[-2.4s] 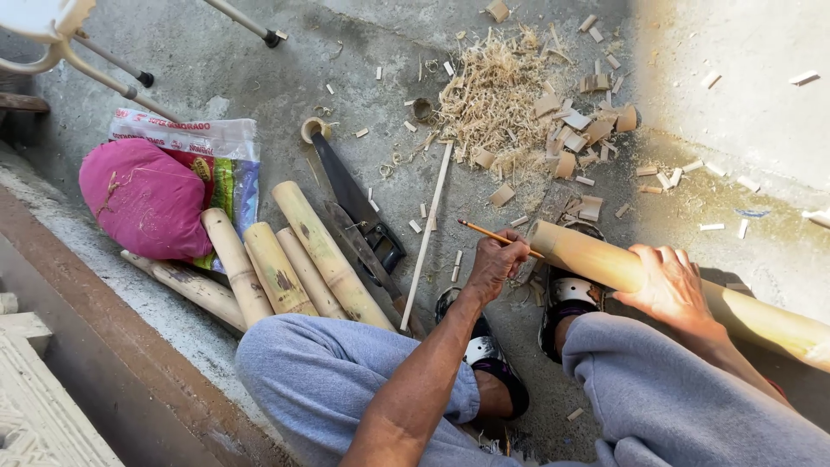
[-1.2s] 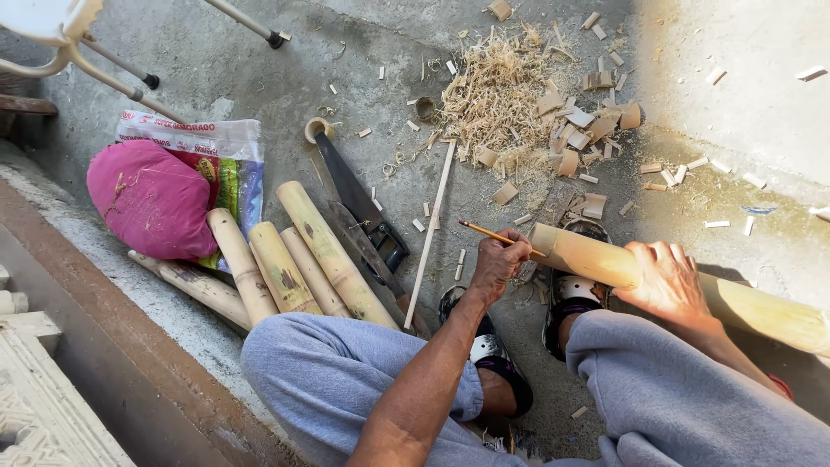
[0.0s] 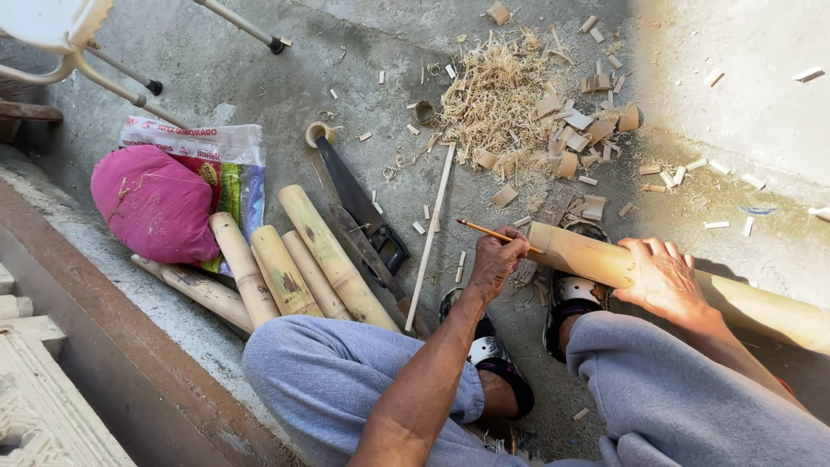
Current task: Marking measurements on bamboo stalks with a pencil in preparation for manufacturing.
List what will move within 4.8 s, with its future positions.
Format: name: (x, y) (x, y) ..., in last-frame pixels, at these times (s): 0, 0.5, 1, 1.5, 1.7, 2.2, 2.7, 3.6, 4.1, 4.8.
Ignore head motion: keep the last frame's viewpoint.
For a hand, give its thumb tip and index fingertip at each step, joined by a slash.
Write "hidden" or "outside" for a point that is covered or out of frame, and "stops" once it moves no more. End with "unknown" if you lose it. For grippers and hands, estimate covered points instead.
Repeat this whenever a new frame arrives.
yellow pencil: (501, 236) (499, 228) (498, 235) (499, 239) (499, 235) (501, 244) (478, 260) (431, 254) (526, 296) (559, 321)
thick pale bamboo tube: (685, 285) (679, 282) (680, 283) (680, 281) (681, 283) (683, 286) (687, 283) (757, 222) (783, 188) (639, 253)
left hand: (526, 246)/(526, 244) (523, 237)/(523, 234) (524, 244)/(525, 242) (524, 249)/(525, 247) (525, 245)/(525, 244) (526, 252)/(527, 253) (505, 268)/(503, 269) (458, 245)/(459, 246) (546, 291)/(544, 261) (578, 307)/(585, 299)
right hand: (616, 295)/(624, 245) (612, 295)/(616, 249) (614, 295)/(618, 249) (617, 293)/(620, 248) (617, 295)/(619, 250) (618, 296)/(622, 249) (678, 314)/(678, 261) (777, 275)/(798, 236) (758, 173)/(760, 207) (638, 266)/(626, 259)

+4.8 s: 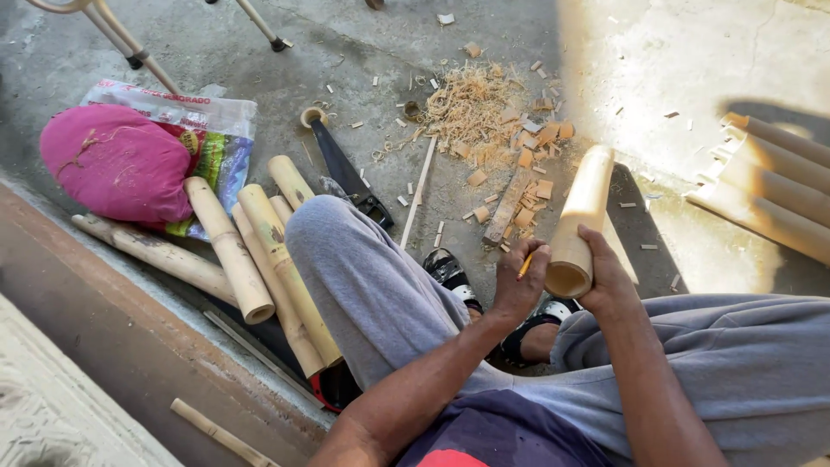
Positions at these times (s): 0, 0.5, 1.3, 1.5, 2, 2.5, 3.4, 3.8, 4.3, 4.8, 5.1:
yellow pencil: (527, 265) (514, 263) (495, 260) (504, 267) (522, 257) (535, 248) (531, 258) (533, 255) (556, 236) (555, 241) (551, 249)
thick pale bamboo tube: (581, 221) (579, 221) (577, 221) (576, 233) (591, 224) (598, 223) (599, 221) (601, 223) (596, 217) stops
left hand: (545, 246)/(546, 247) (615, 269)/(600, 241) (525, 248)/(529, 250) (540, 267)/(541, 266) (569, 272)/(569, 271) (579, 268)/(577, 271) (575, 280)/(575, 283) (577, 276)/(576, 279) (592, 265)/(589, 264) (588, 266)/(588, 268) (585, 277)/(586, 277)

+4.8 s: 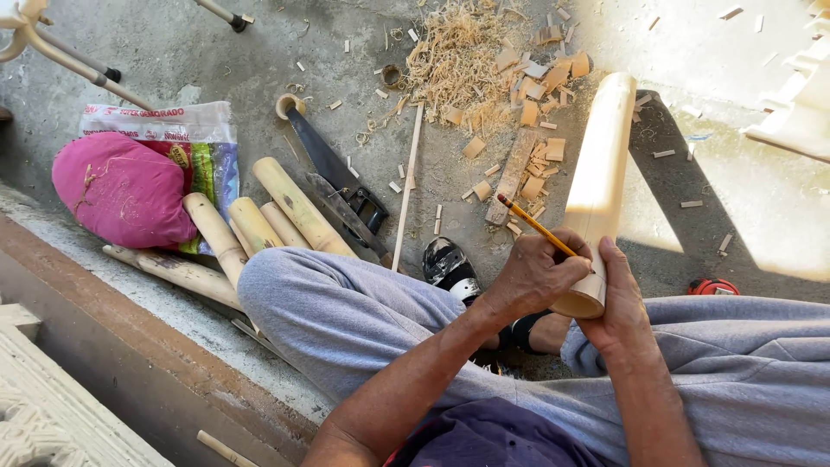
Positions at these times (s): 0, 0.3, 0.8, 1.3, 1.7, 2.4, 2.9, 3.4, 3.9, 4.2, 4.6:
yellow pencil: (545, 232) (539, 244) (524, 262) (536, 322) (536, 324) (538, 315) (559, 259) (560, 272) stops
thick pale bamboo tube: (597, 191) (596, 188) (605, 189) (602, 182) (603, 181) (607, 169) (641, 115) (638, 121) (641, 120) stops
left hand: (584, 261)/(586, 260) (580, 275)/(583, 273) (577, 293)/(578, 289) (592, 279)/(578, 271) (594, 280)/(580, 271) (598, 270)/(585, 266) (610, 204)/(593, 192) (611, 218)/(599, 210) (614, 221)/(602, 213) stops
right hand: (610, 243)/(582, 243) (609, 242)/(581, 242) (625, 234)/(590, 231) (641, 219)/(597, 213) (642, 220)/(598, 215) (649, 206)/(604, 201) (728, 82)/(647, 93) (726, 95)/(638, 113) (726, 98)/(639, 115) stops

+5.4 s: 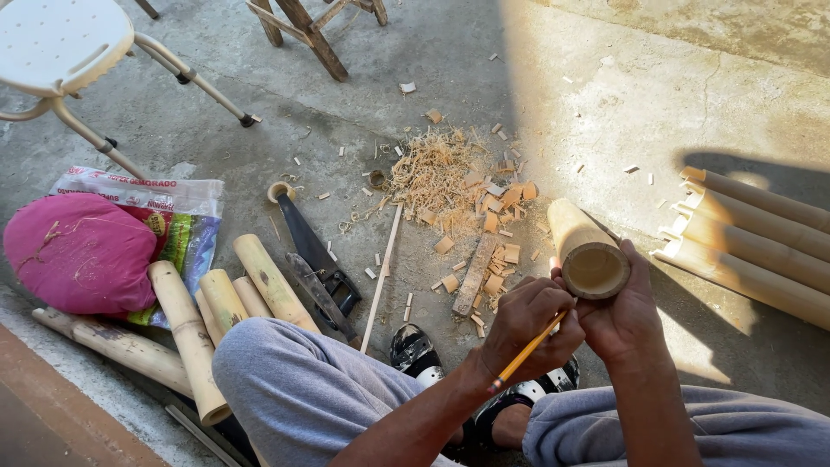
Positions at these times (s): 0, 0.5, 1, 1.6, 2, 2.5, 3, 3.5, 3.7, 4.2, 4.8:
yellow pencil: (530, 348) (490, 338) (453, 325) (464, 305) (460, 306) (473, 301) (473, 304) (475, 301) (477, 301) (479, 300) (475, 307)
thick pale bamboo tube: (582, 244) (540, 249) (521, 269) (517, 268) (521, 270) stops
left hand: (573, 308)/(569, 303) (526, 296)/(514, 287) (494, 313)/(495, 308) (511, 313)/(510, 309) (508, 309)/(508, 308) (513, 319)/(513, 317) (513, 319)/(513, 319) (514, 319)/(513, 319) (514, 319)/(514, 319) (516, 320)/(516, 321) (512, 328)/(513, 330)
right hand: (633, 240)/(585, 241) (578, 271)/(532, 269) (536, 292)/(513, 298) (533, 294)/(510, 297) (546, 300)/(512, 302) (542, 303)/(512, 303) (542, 304)/(511, 305) stops

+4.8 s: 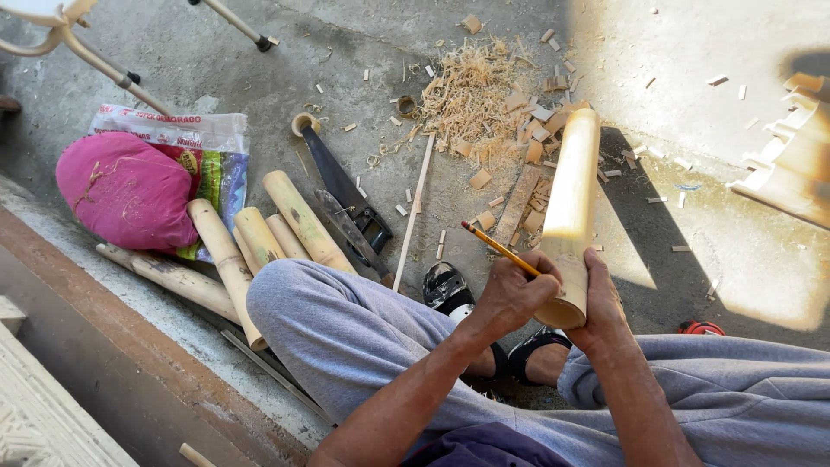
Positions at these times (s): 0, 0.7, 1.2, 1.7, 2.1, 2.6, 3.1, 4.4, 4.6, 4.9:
yellow pencil: (511, 256) (532, 252) (532, 255) (491, 259) (492, 253) (492, 253) (491, 253) (482, 249) (489, 203) (468, 189)
thick pale bamboo tube: (571, 214) (568, 214) (571, 214) (568, 213) (567, 214) (567, 213) (569, 211) (561, 214) (534, 185) (482, 98)
left hand: (553, 279)/(554, 281) (566, 280)/(569, 276) (568, 287)/(569, 286) (541, 268)/(545, 267) (541, 267)/(541, 267) (542, 270)/(542, 271) (543, 269)/(544, 269) (514, 232)/(519, 228) (526, 200)/(518, 199) (523, 184)/(515, 149)
right hand: (592, 252)/(560, 252) (588, 254)/(557, 255) (589, 255)/(556, 257) (595, 246)/(560, 247) (596, 248)/(561, 246) (597, 247)/(561, 245) (600, 245)/(562, 242) (557, 250)/(550, 258) (529, 284)/(548, 252) (570, 234)/(586, 220)

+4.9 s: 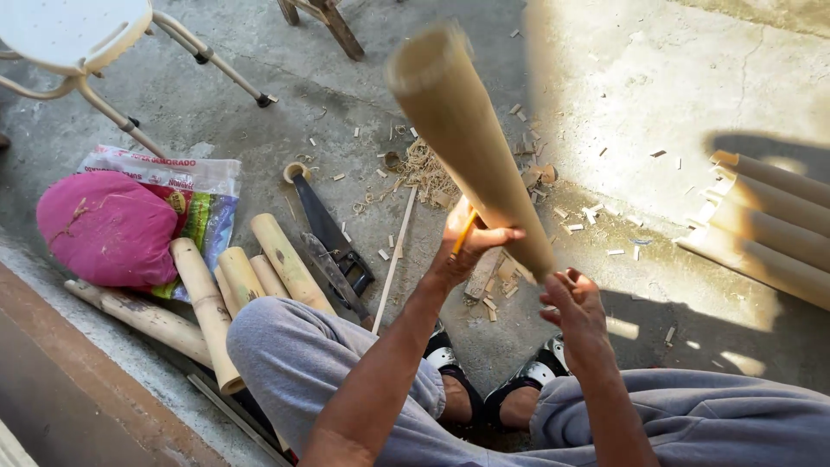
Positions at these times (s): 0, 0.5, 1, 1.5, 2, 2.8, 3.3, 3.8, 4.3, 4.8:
yellow pencil: (464, 233) (489, 270) (481, 287) (493, 284) (498, 283) (495, 287) (512, 283) (517, 285) (515, 285) (482, 320)
thick pale bamboo tube: (480, 156) (554, 261) (551, 264) (557, 263) (559, 264) (558, 266) (558, 267) (557, 266) (557, 268) (563, 272)
left hand: (515, 233)/(507, 202) (514, 261)/(515, 238) (526, 297)/(527, 294) (533, 303)/(533, 304) (537, 303)/(537, 306) (533, 312)/(536, 314) (548, 312)/(548, 307) (547, 313)/(549, 312) (546, 316)/(549, 316) (515, 321)/(520, 314)
right hand: (553, 281)/(565, 270) (566, 275)/(534, 276) (567, 282)/(537, 280) (574, 284)/(543, 282) (576, 286)/(544, 283) (575, 288)/(545, 287) (566, 288)/(541, 291) (561, 289)/(538, 296) (561, 291)/(540, 296) (570, 290)/(548, 294)

